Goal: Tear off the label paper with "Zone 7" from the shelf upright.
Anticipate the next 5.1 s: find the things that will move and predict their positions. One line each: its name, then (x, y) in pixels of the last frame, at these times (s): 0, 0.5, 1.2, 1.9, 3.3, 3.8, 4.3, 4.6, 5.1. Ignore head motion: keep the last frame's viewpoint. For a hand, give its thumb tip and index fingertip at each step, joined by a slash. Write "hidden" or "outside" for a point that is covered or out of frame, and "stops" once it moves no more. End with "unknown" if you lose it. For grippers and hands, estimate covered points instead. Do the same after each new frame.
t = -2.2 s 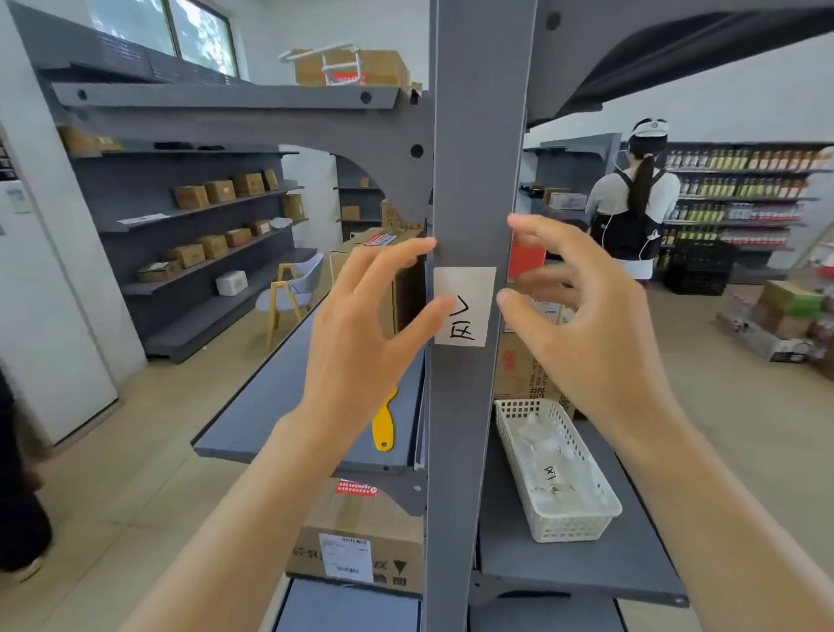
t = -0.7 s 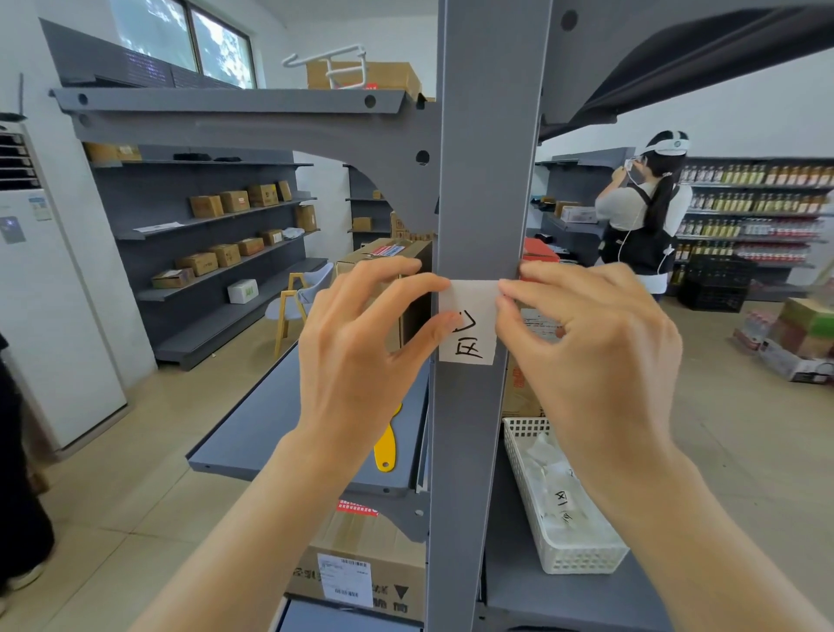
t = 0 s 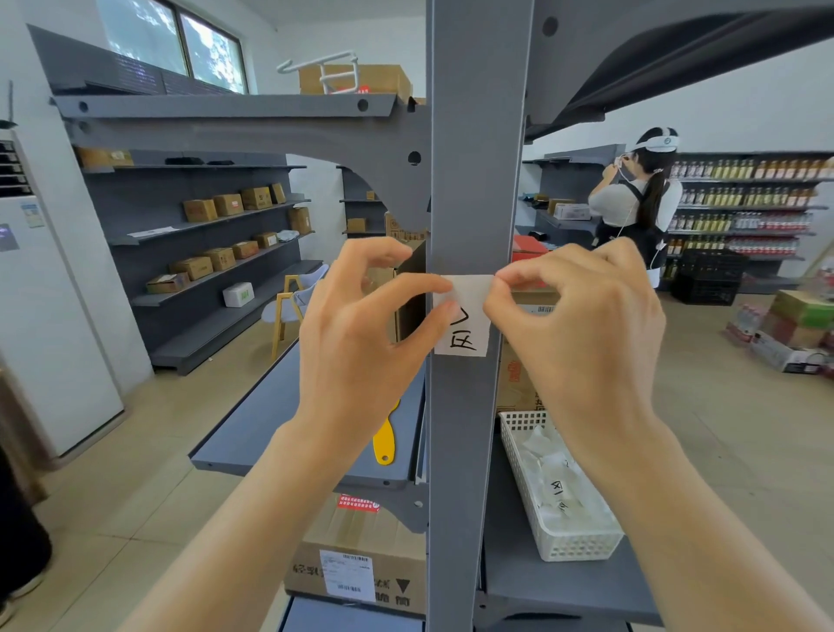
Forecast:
white paper label marked 7/D区: (464, 315) (464, 315) (464, 315) (459, 316) (458, 328) (456, 332) (463, 298) (475, 293) (483, 311)
left hand: (448, 303)/(438, 285) (444, 289)/(439, 270) (440, 295)/(431, 265) (434, 297)/(434, 268) (463, 316)/(446, 276) (453, 315)/(427, 291) (449, 319)/(447, 267) (452, 315)/(453, 272) (452, 297)/(451, 288)
right hand: (506, 276)/(503, 283) (509, 274)/(507, 293) (482, 296)/(482, 318) (523, 269)/(512, 294) (475, 330)/(482, 324) (476, 316)/(486, 305) (474, 313)/(458, 277) (466, 323)/(470, 272) (470, 308)/(468, 287)

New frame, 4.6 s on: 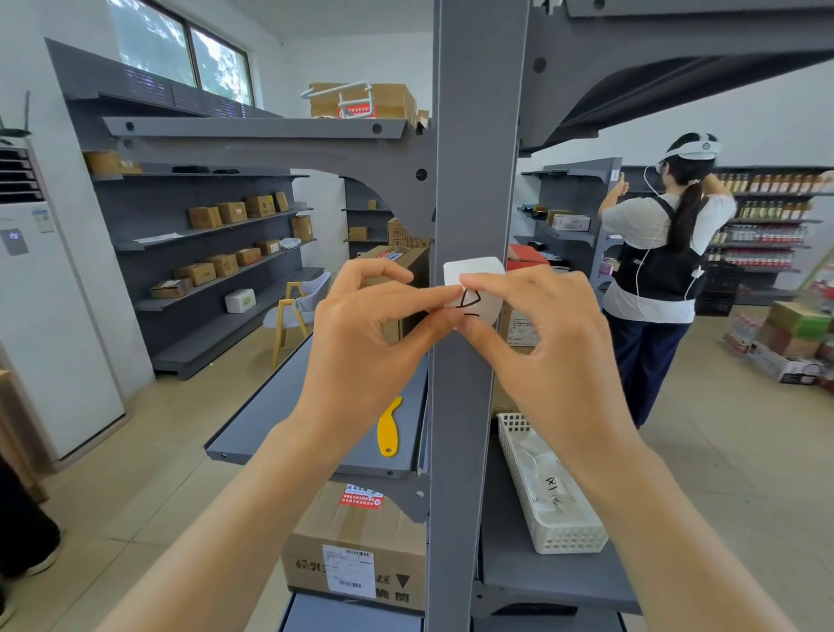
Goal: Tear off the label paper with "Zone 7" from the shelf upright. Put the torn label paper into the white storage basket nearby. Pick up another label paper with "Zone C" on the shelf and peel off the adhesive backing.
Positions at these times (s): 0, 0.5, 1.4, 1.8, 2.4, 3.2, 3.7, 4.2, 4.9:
white paper label marked 7/D区: (473, 292) (479, 307) (544, 305) (609, 360) (564, 454) (577, 468) (580, 476) hidden hidden
left hand: (452, 312)/(454, 274) (453, 296)/(452, 288) (534, 309)/(561, 293) (603, 349)/(616, 336) (569, 451)/(556, 433) (576, 466)/(585, 465) (568, 455)/(582, 464) (516, 389)/(524, 386) (311, 414)/(314, 393)
right hand: (465, 320)/(468, 275) (469, 306)/(467, 288) (540, 303)/(544, 289) (619, 348)/(610, 340) (571, 451)/(571, 451) (613, 457)/(601, 460) (621, 462)/(609, 460) (570, 377)/(572, 338) (349, 412)/(342, 388)

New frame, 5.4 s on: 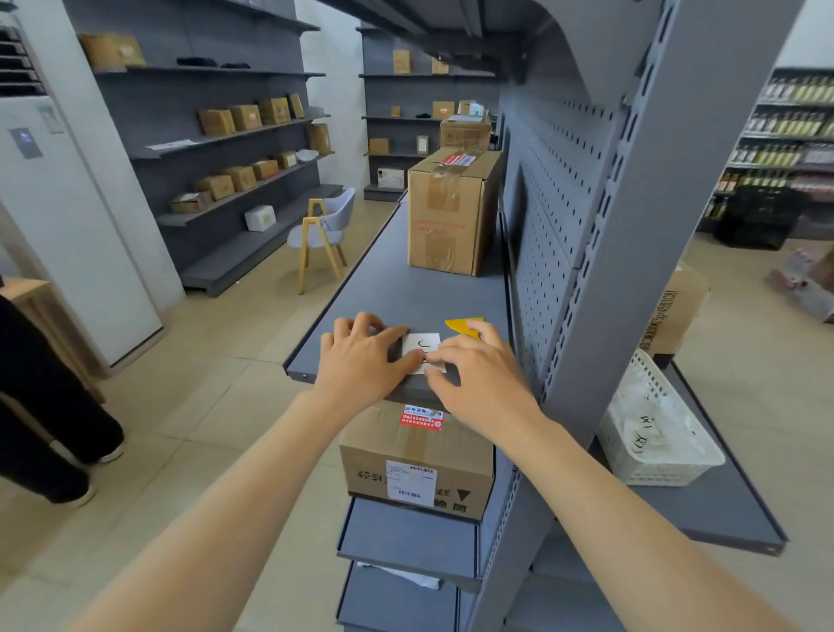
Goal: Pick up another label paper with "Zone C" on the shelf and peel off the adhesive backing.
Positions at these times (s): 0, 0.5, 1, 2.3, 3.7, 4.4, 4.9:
white paper label marked C区: (421, 351) (426, 341) (479, 330) (630, 360) (655, 335) (652, 330) (645, 338)
left hand: (420, 349)/(405, 327) (427, 341)/(416, 308) (480, 301)/(485, 267) (572, 304)/(609, 333) (608, 315)/(620, 328) (574, 302)/(613, 319) (609, 314)/(614, 320)
right hand: (430, 363)/(427, 355) (438, 324)/(453, 290) (505, 302)/(495, 294) (636, 277)/(632, 299) (633, 304)/(622, 248) (615, 305)/(626, 269) (613, 301)/(614, 282)

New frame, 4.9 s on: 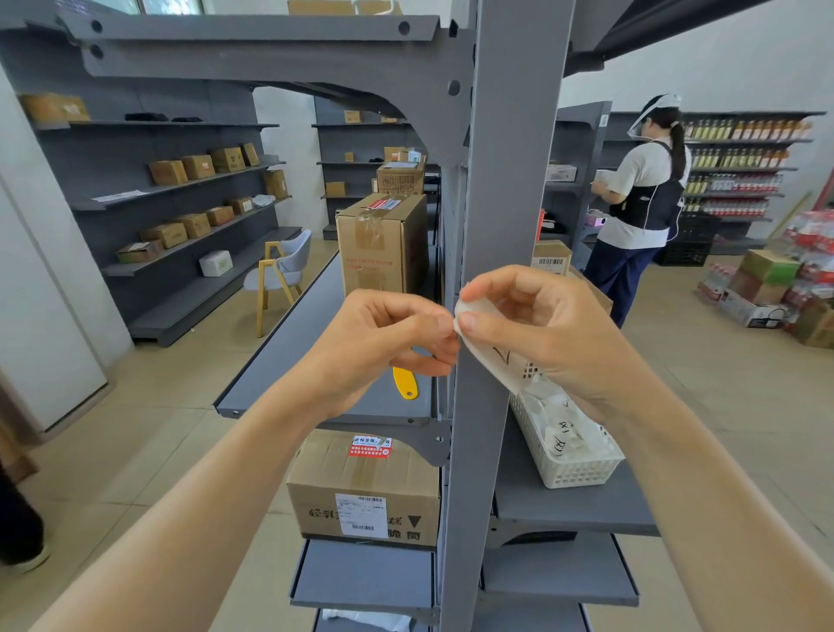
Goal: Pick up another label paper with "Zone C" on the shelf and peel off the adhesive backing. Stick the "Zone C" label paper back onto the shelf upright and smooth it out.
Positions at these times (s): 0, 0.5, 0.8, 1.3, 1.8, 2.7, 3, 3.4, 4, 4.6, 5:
white paper label marked C区: (493, 347) (462, 365) (456, 359) (474, 361) (492, 288) (706, 290) (722, 305) (669, 340) (651, 353) (668, 311) (562, 279)
translucent label backing paper: hidden hidden hidden hidden (447, 294) (536, 336) (579, 370) (553, 408) (544, 395) (550, 415) (550, 415)
left hand: (459, 329)/(463, 333) (443, 307)/(461, 316) (453, 306)/(467, 312) (457, 311)/(466, 316) (403, 298)/(427, 311) (531, 313)/(557, 330) (614, 333)/(629, 348) (591, 372)/(591, 382) (582, 360)/(589, 360) (680, 324)/(672, 296) (538, 262)/(523, 232)
right hand: (462, 319)/(462, 303) (460, 317)/(453, 311) (469, 319)/(456, 315) (480, 311)/(469, 317) (530, 273)/(520, 283) (770, 283)/(762, 300) (775, 292)/(766, 302) (701, 330)/(699, 339) (678, 340)/(682, 350) (680, 302)/(669, 296) (600, 266)/(592, 261)

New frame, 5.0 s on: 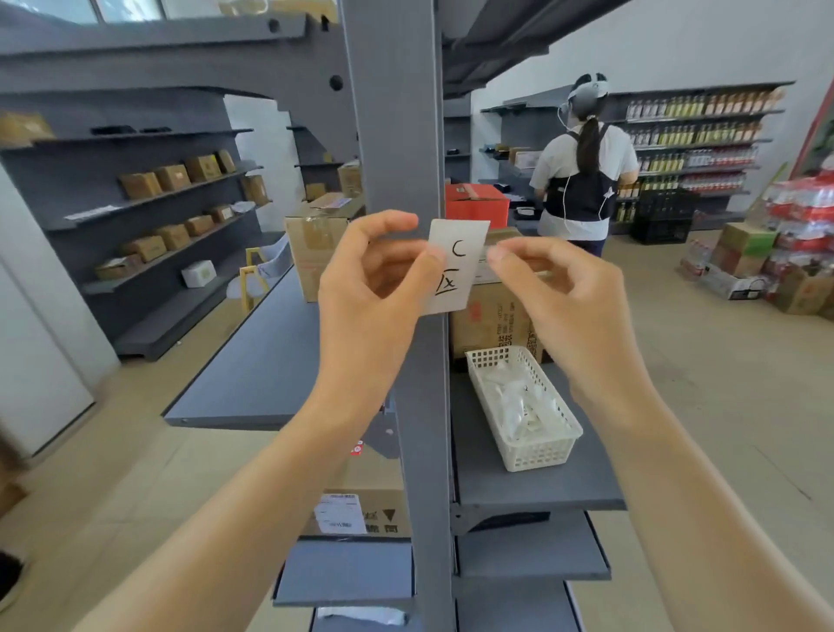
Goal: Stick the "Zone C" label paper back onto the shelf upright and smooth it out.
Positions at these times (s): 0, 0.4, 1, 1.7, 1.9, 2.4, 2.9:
white paper label marked C区: (453, 266) (399, 300) (408, 297) stops
left hand: (429, 251)/(410, 222) (374, 266)/(341, 263) (391, 260)/(352, 258) (395, 277)/(370, 252) (398, 306)/(372, 271) (393, 259)/(373, 269) (409, 320)/(376, 320)
right hand: (493, 250)/(489, 246) (427, 270)/(426, 280) (436, 268)/(438, 281) (417, 270)/(461, 289) (417, 299)/(464, 310) (402, 263)/(444, 265) (405, 309)/(454, 311)

